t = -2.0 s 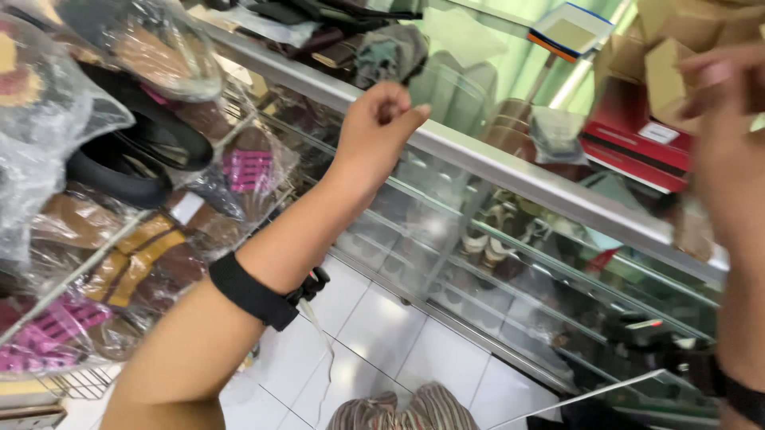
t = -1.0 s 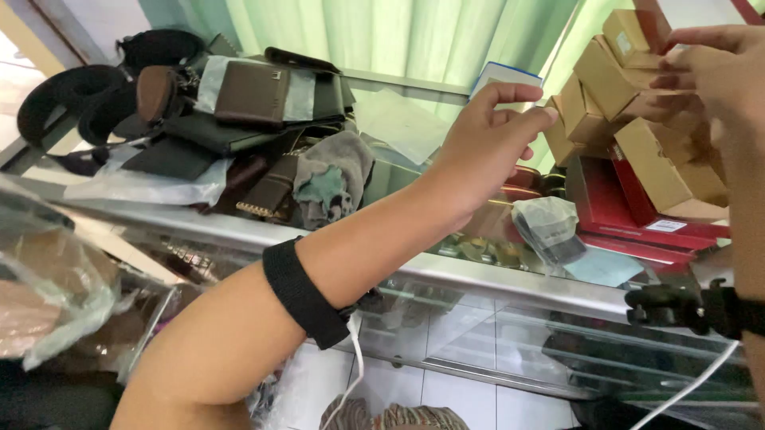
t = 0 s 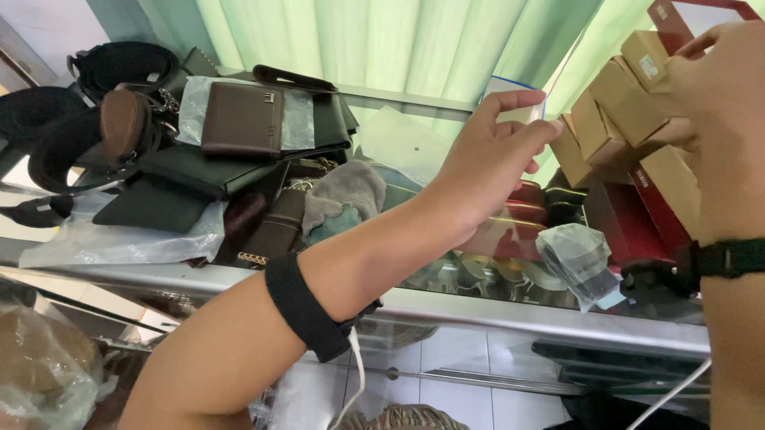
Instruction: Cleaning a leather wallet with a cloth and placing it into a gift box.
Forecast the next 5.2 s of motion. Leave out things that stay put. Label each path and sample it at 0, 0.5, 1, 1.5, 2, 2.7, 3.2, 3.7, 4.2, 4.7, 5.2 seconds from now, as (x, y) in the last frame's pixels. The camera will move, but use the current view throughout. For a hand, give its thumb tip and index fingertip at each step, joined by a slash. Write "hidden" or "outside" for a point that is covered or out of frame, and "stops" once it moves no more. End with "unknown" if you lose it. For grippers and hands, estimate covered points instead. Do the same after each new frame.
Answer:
red and black gift box lid: (624, 225) (624, 225) (624, 225) outside (747, 250) (754, 259) outside (552, 267) (519, 283) (533, 274) (545, 281)
black gift box base with tan lining: hidden hidden hidden hidden hidden hidden hidden (529, 288) (506, 295) (517, 284) hidden
small plastic-wrapped dark item: (577, 263) (577, 263) (577, 263) (577, 263) (577, 263) (577, 263) (577, 263) (577, 263) (584, 221) (575, 193) (587, 184)
open cardboard box nested in a red tray: (679, 191) (679, 191) (679, 191) (679, 191) outside outside outside outside outside stops
left hand: (558, 129)/(541, 102) (601, 161)/(580, 131) (726, 270)/(688, 230) (703, 259)/(667, 242) (694, 240)/(630, 240) (711, 245)/(634, 234) (677, 214)/(641, 231) (489, 233)/(475, 233) (462, 251)/(445, 248) (488, 279)/(449, 221) (485, 305)/(468, 229)
right hand: (677, 64)/(686, 59) (646, 185)/(664, 178) (716, 279)/(739, 264) (720, 293)/(708, 268) (761, 284)/(736, 258) (764, 272)/outside (760, 258)/(755, 229) (671, 290)/(684, 261) (605, 262)/(604, 241) (588, 229)/(572, 195) (553, 247)/(551, 218)

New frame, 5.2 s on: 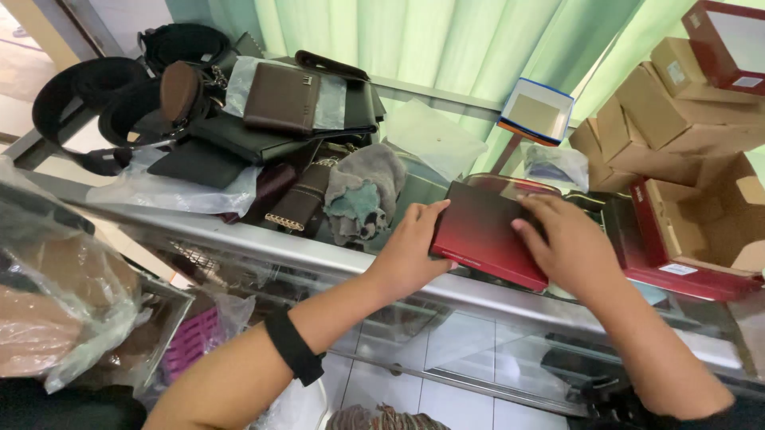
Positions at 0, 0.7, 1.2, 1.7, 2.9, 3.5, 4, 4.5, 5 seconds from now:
red and black gift box lid: (493, 234) (518, 226) (509, 223) (504, 221) (500, 221) (510, 236) (539, 197) (621, 255) (638, 252)
black gift box base with tan lining: hidden hidden hidden hidden (483, 242) (482, 257) (507, 268) (505, 309) (477, 359)
left hand: (454, 266)/(445, 199) (463, 275)/(447, 196) (463, 273)/(441, 192) (463, 273)/(439, 192) (462, 269)/(450, 215) (465, 260)/(454, 231) (458, 269)/(429, 218) (455, 281)/(424, 239) (457, 287)/(429, 225)
right hand: (520, 223)/(523, 199) (482, 276)/(492, 232) (483, 271)/(494, 230) (484, 272)/(495, 230) (490, 264)/(498, 226) (468, 262)/(480, 212) (523, 204)/(538, 185) (624, 182)/(636, 175) (664, 205)/(688, 203)

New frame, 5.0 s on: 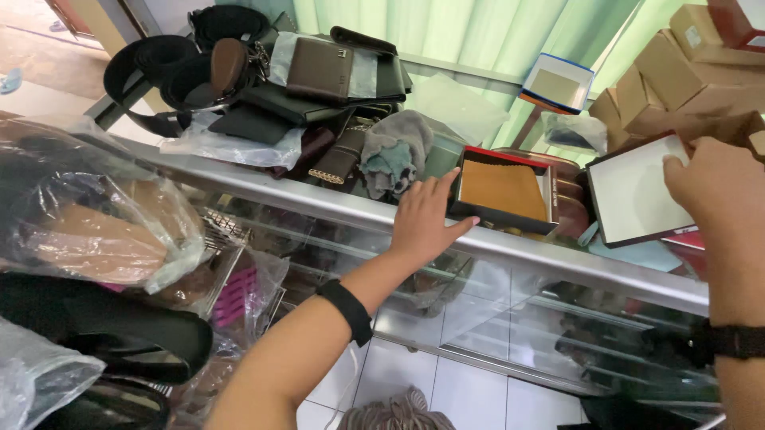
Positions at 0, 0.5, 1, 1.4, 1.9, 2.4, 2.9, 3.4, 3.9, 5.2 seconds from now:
black gift box base with tan lining: (506, 191) (515, 185) (531, 165) (539, 158) (549, 149) stops
left hand: (476, 223)/(453, 167) (486, 208)/(460, 173) (472, 207)/(465, 170) (412, 191)/(407, 174) (417, 199)/(412, 169) (376, 123)/(345, 107) (345, 104)/(331, 105) (352, 110)/(343, 122) (350, 107)/(345, 122) (349, 161)/(352, 147)
right hand: (670, 161)/(693, 161) (666, 178)/(693, 161) (545, 192)/(545, 185) (553, 180)/(556, 175) (532, 169)/(539, 145) (402, 36)/(396, 27) (380, 28)/(381, 38) (383, 41)/(378, 42) (385, 45)/(381, 40) (452, 159)/(447, 143)

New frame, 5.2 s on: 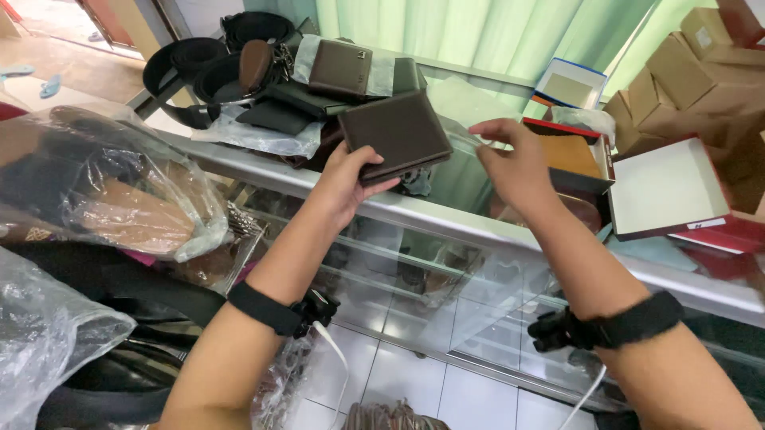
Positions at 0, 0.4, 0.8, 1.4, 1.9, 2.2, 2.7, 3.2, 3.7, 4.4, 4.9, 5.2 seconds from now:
plain dark brown leather wallet: (394, 135) (363, 144) (378, 160) (493, 167) (504, 174) (490, 173) (486, 168) (492, 172) (481, 168) (472, 171) (470, 177) (463, 174)
grey and teal cloth: (418, 177) (410, 120) (418, 125) (490, 177) (503, 176) (544, 159) (525, 171) (500, 173) (531, 159) (524, 160) (475, 171) (516, 167)
left hand: (375, 155)/(377, 142) (346, 150)/(347, 140) (361, 154)/(361, 149) (453, 141)/(472, 142) (473, 149)/(486, 151) (460, 139)/(450, 140) (458, 134)/(460, 136) (465, 142)/(472, 144) (449, 136)/(447, 133) (435, 142)/(431, 140) (441, 154)/(456, 152) (426, 145)/(423, 145)
right hand: (475, 153)/(471, 137) (397, 172)/(422, 112) (405, 155)/(402, 137) (502, 223)/(489, 168) (512, 220)/(505, 167) (537, 199)/(537, 154) (527, 214)/(518, 162) (509, 218)/(500, 163) (527, 196)/(527, 151) (520, 195)/(515, 147) (481, 219)/(474, 161) (513, 208)/(509, 157)

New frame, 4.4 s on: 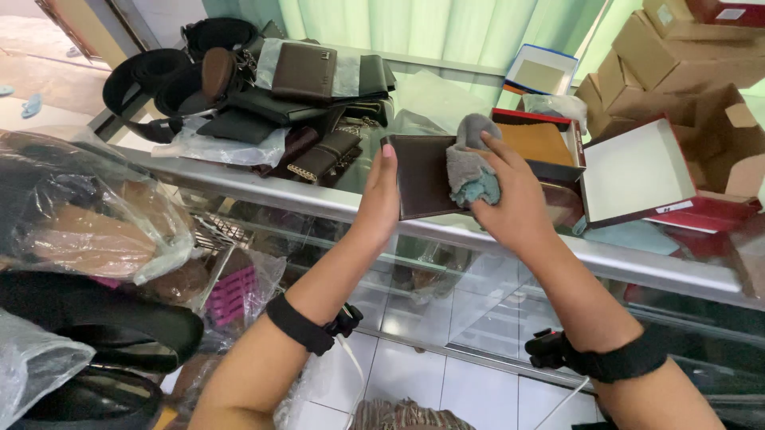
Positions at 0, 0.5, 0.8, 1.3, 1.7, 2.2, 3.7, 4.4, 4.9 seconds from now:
grey and teal cloth: (475, 162) (424, 178) (467, 171) (429, 204) (476, 181) (434, 198) (444, 185) (459, 185) (464, 187)
left hand: (386, 150)/(390, 147) (395, 161)/(416, 158) (377, 154)/(382, 152) (387, 152)/(410, 150) (375, 148)/(377, 146) (393, 154)/(418, 152) (397, 159)/(412, 154) (396, 160)/(405, 154) (390, 162)/(407, 158)
right hand: (475, 199)/(464, 151) (435, 226)/(421, 168) (469, 213)/(459, 161) (446, 252)/(422, 196) (476, 223)/(468, 171) (451, 248)/(429, 191) (456, 232)/(439, 177) (468, 226)/(455, 176) (470, 226)/(456, 180)

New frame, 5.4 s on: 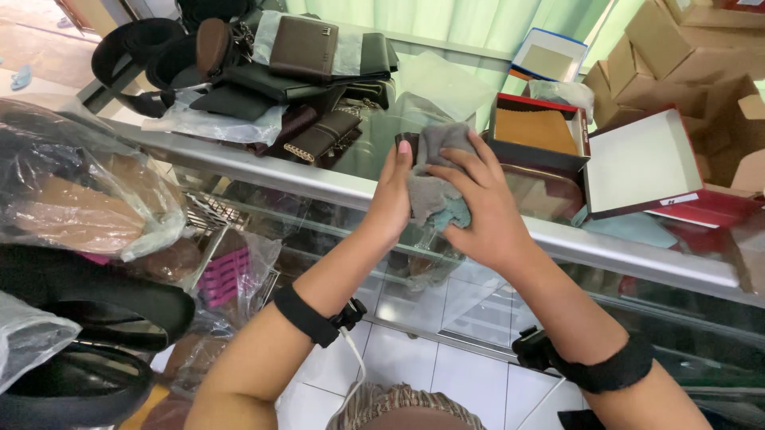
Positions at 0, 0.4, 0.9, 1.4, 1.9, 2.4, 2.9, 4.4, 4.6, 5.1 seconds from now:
plain dark brown leather wallet: (436, 173) (434, 172) (442, 175) (436, 174) (438, 177) (435, 174) (436, 178) (438, 197) (446, 197) (453, 207)
grey and teal cloth: (440, 176) (467, 167) (443, 175) (472, 171) (446, 178) (464, 174) (452, 177) (461, 190) (454, 199) (513, 207)
left hand: (399, 143)/(417, 139) (398, 141)/(407, 136) (406, 147)/(427, 145) (398, 143)/(410, 138) (401, 145)/(421, 142) (398, 144)/(408, 139) (400, 147)/(418, 145) (401, 170)/(405, 165) (416, 170)/(427, 162) (435, 195)/(435, 180)
right hand: (451, 222)/(433, 170) (474, 212)/(458, 162) (455, 223)/(437, 165) (479, 218)/(464, 158) (459, 231)/(437, 162) (474, 222)/(456, 160) (466, 225)/(444, 163) (465, 238)/(453, 179) (442, 251)/(448, 185) (501, 244)/(508, 204)

